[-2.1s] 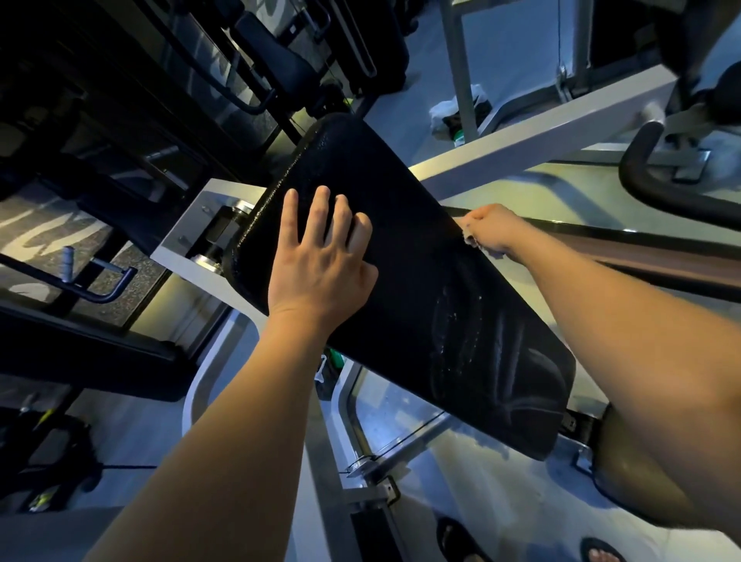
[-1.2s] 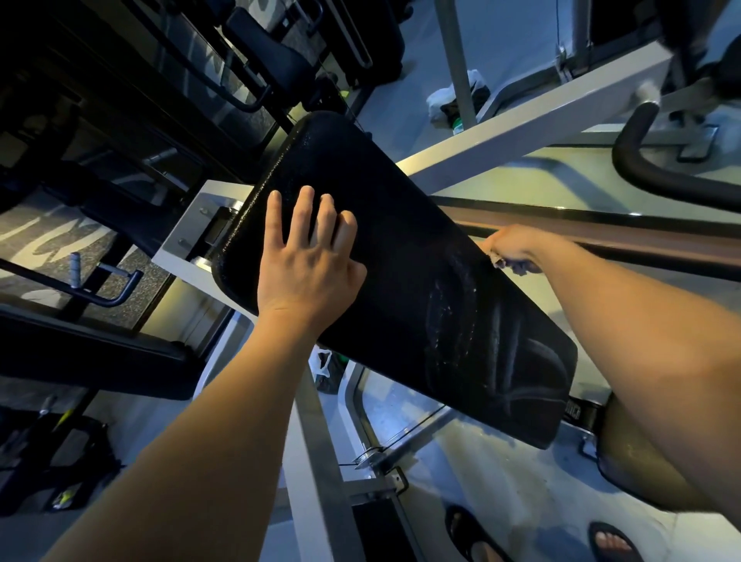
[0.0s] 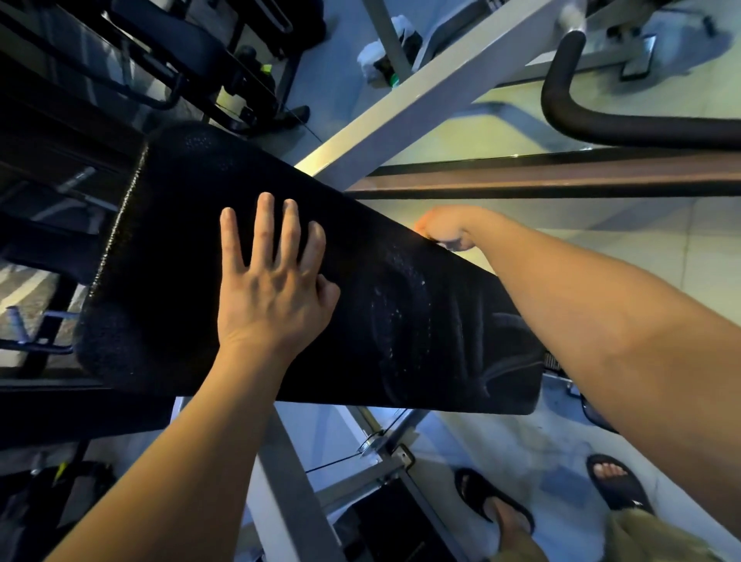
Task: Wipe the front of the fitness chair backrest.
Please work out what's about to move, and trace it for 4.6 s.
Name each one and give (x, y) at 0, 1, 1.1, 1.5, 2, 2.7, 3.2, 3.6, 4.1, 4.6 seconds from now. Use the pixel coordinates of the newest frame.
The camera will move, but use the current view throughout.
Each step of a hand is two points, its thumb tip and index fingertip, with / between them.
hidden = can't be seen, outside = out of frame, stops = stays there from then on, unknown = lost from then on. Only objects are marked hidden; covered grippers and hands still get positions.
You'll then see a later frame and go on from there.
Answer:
crumpled white wet wipe: (446, 245) (446, 250) (411, 235) (416, 242) (440, 247) (458, 261) (469, 270) (384, 252) (378, 238) (401, 232)
right hand: (431, 249)/(417, 255) (429, 231)/(439, 254) (403, 217)/(397, 228) (417, 235)/(401, 221) (440, 236)/(433, 254) (466, 256)/(453, 268) (477, 264)/(460, 254) (391, 250)/(386, 239) (383, 235)/(375, 233) (399, 240)/(399, 209)

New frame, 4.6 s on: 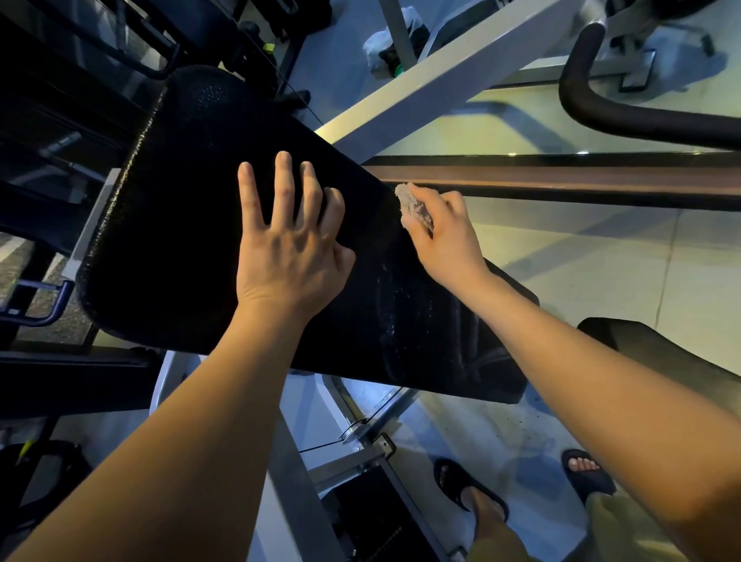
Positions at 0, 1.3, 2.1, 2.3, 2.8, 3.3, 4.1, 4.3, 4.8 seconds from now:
crumpled white wet wipe: (412, 207) (362, 294) (375, 287) (387, 264) (377, 320) (349, 220) (324, 324) (367, 215) (393, 274)
left hand: (342, 242)/(325, 186) (342, 242)/(325, 186) (339, 240)/(326, 185) (342, 240)/(327, 186) (334, 246)/(325, 194) (257, 255)/(246, 193) (256, 255)/(246, 192) (255, 255)/(244, 192) (320, 264)/(322, 219)
right hand: (410, 216)/(411, 185) (376, 307)/(376, 306) (387, 299)/(391, 302) (397, 268)/(398, 267) (400, 323)/(394, 321) (350, 232)/(349, 212) (345, 323)/(339, 325) (379, 218)/(369, 206) (393, 266)/(390, 251)

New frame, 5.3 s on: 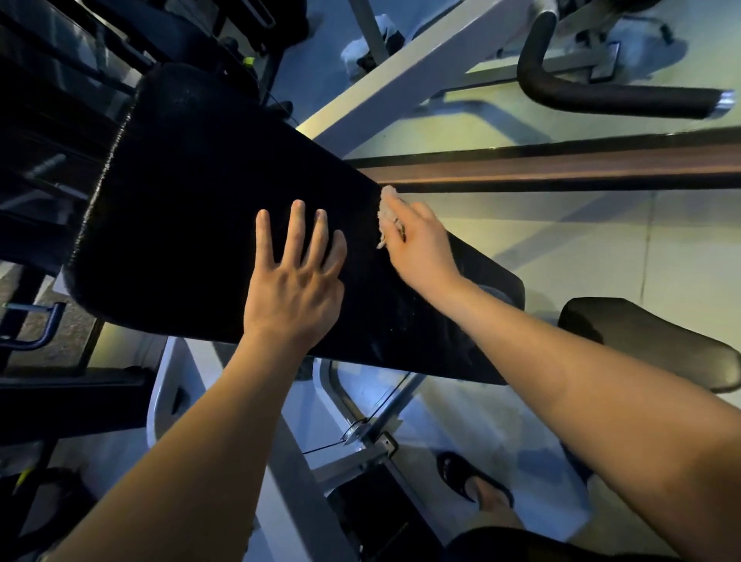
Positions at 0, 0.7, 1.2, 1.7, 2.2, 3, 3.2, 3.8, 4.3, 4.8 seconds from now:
crumpled white wet wipe: (386, 214) (365, 312) (423, 223) (424, 226) (409, 226) (390, 305) (402, 237) (391, 253) (374, 336) (393, 353)
right hand: (389, 214)/(390, 184) (383, 326)/(376, 325) (426, 220)/(419, 209) (424, 220)/(419, 224) (413, 222)/(406, 226) (395, 299)/(390, 302) (404, 240)/(413, 227) (392, 260)/(393, 243) (394, 340)/(387, 338) (412, 358)/(406, 361)

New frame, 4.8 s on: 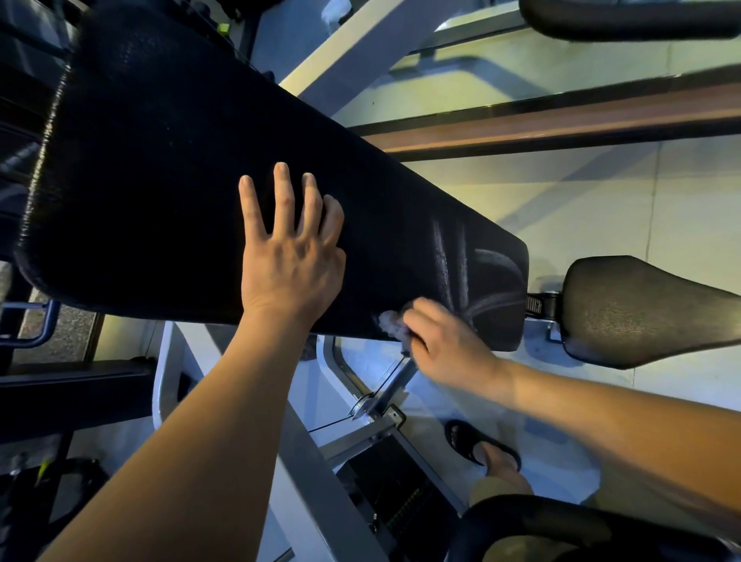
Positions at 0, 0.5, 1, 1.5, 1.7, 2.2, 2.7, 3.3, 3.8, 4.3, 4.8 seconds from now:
crumpled white wet wipe: (395, 326) (378, 341) (396, 313) (363, 327) (431, 341) (389, 350) (423, 298) (413, 236) (436, 208) (439, 213) (440, 239)
right hand: (415, 329)/(409, 333) (394, 341)/(392, 343) (415, 318)/(399, 305) (375, 339)/(373, 335) (446, 356)/(432, 339) (407, 361)/(393, 351) (434, 298)/(423, 279) (416, 239)/(414, 244) (438, 210)/(445, 210) (439, 214)/(451, 214) (447, 250)/(444, 253)

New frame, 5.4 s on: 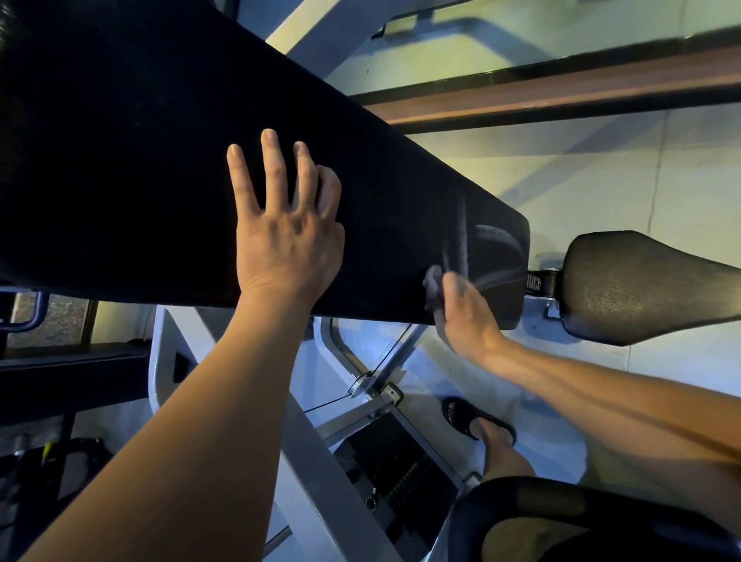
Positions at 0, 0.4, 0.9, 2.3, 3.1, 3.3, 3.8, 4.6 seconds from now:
crumpled white wet wipe: (433, 286) (431, 263) (418, 272) (404, 153) (303, 315) (210, 246) (305, 297) (85, 176)
left hand: (328, 219)/(313, 168) (328, 220)/(314, 167) (328, 221)/(314, 169) (320, 234)/(311, 198) (301, 526)/(303, 502) (279, 542)/(288, 530) (297, 443)/(320, 437) (281, 401)/(302, 393)
right hand: (444, 304)/(441, 300) (440, 260)/(433, 263) (428, 277)/(424, 279) (411, 158)/(412, 159) (323, 316)/(301, 302) (235, 248)/(185, 220) (332, 272)/(291, 293) (120, 141)/(70, 158)

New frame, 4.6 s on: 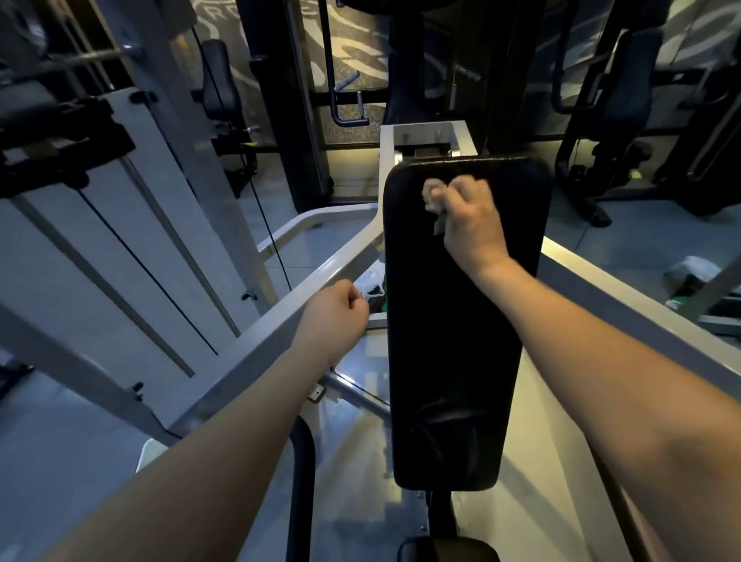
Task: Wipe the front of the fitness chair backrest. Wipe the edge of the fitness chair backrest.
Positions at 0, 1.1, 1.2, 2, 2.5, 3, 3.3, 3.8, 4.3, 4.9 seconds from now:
crumpled white wet wipe: (435, 202) (414, 192) (403, 220) (455, 309) (456, 341) (452, 345) (438, 349) (437, 361) (435, 350) (455, 360)
left hand: (354, 300)/(357, 309) (357, 298)/(361, 303) (358, 294)/(363, 286) (421, 314)/(406, 258) (416, 345)/(417, 336) (449, 346)/(444, 341) (402, 344)/(411, 354) (407, 326)/(393, 328) (397, 351)/(374, 325) (443, 362)/(443, 356)
right hand: (455, 211)/(442, 195) (433, 210)/(417, 183) (418, 230)/(403, 206) (464, 306)/(459, 307) (473, 346)/(470, 347) (449, 326)/(454, 338) (450, 293)/(454, 318) (449, 298)/(433, 284) (467, 312)/(446, 304) (464, 310)/(467, 320)

